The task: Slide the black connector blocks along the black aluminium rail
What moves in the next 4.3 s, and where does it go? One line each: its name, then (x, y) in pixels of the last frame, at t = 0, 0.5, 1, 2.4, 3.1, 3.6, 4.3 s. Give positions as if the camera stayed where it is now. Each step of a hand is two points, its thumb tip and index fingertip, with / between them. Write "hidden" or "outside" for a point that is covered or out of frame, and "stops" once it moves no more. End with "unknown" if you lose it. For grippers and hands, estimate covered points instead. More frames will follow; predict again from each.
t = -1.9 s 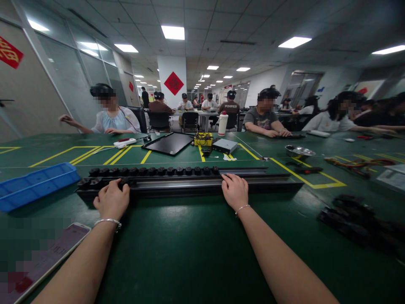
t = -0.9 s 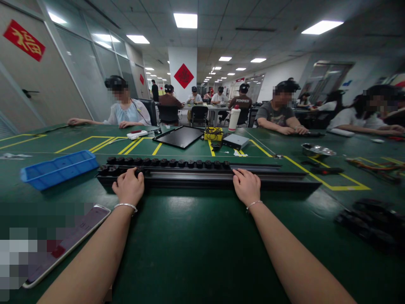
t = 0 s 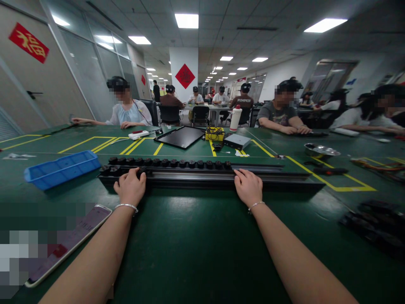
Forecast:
black connector block: (140, 173) (141, 173) (142, 172) (144, 172) (146, 173) stops
left hand: (143, 173)/(139, 170) (144, 173)/(140, 170) (142, 174)/(142, 170) (142, 174)/(143, 169) (143, 173)/(144, 170) (143, 174)/(145, 169) (153, 174)/(146, 169)

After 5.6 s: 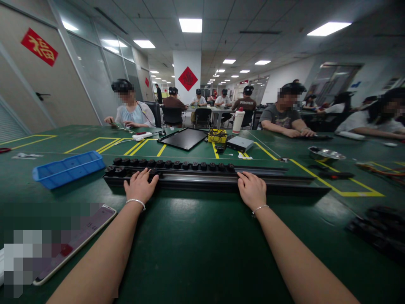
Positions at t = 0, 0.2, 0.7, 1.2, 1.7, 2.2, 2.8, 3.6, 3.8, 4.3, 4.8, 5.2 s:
black connector block: (153, 174) (153, 174) (154, 174) (155, 173) (155, 174) (156, 173) (156, 173) (159, 173) (160, 174) stops

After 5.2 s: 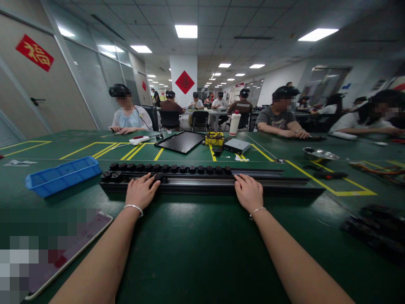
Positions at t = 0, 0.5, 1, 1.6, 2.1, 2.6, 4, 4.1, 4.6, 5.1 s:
left hand: (159, 182)/(156, 177) (160, 183)/(157, 176) (162, 183)/(157, 177) (163, 184)/(157, 177) (165, 184)/(158, 177) stops

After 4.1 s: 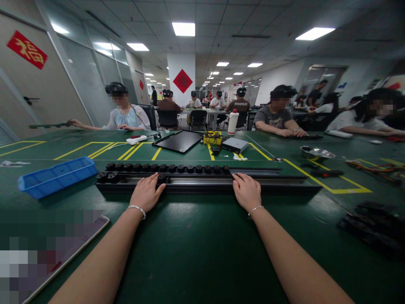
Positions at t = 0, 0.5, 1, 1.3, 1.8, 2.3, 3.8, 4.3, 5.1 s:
black connector block: (163, 177) (164, 177) (164, 177) (164, 177) (165, 178) (166, 178) (170, 178) stops
left hand: (164, 184)/(159, 175) (166, 185)/(159, 176) (166, 185)/(161, 176) (167, 186)/(162, 177) (168, 185)/(161, 176) (168, 186)/(163, 177) (170, 187)/(166, 177) stops

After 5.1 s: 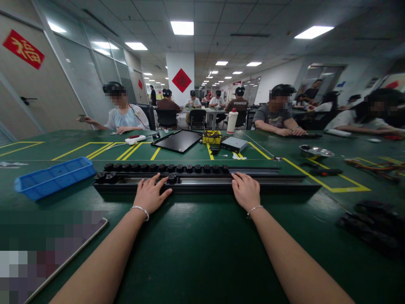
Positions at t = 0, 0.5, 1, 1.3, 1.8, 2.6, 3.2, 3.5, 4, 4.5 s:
black connector block: (172, 178) (173, 178) (173, 178) (175, 178) (176, 178) (178, 178) stops
left hand: (170, 189)/(167, 179) (171, 190)/(167, 179) (172, 190)/(169, 180) (172, 190)/(171, 180) (173, 191)/(171, 180) (174, 191)/(174, 180) stops

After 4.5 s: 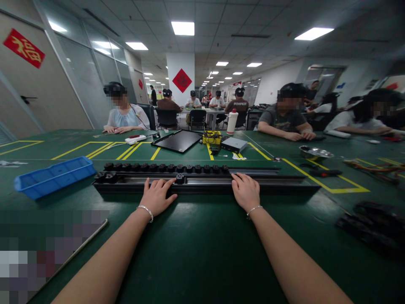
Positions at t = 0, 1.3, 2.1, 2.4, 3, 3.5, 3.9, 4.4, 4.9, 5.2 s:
black connector block: (180, 178) (183, 178) (185, 178) (185, 178) (186, 178) (187, 178) stops
right hand: (234, 181)/(231, 175) (235, 181)/(232, 175) (235, 181)/(232, 175) (235, 181)/(232, 175) (234, 181)/(231, 175) (204, 195)/(200, 185) (198, 194)/(194, 181) (202, 196)/(193, 182) stops

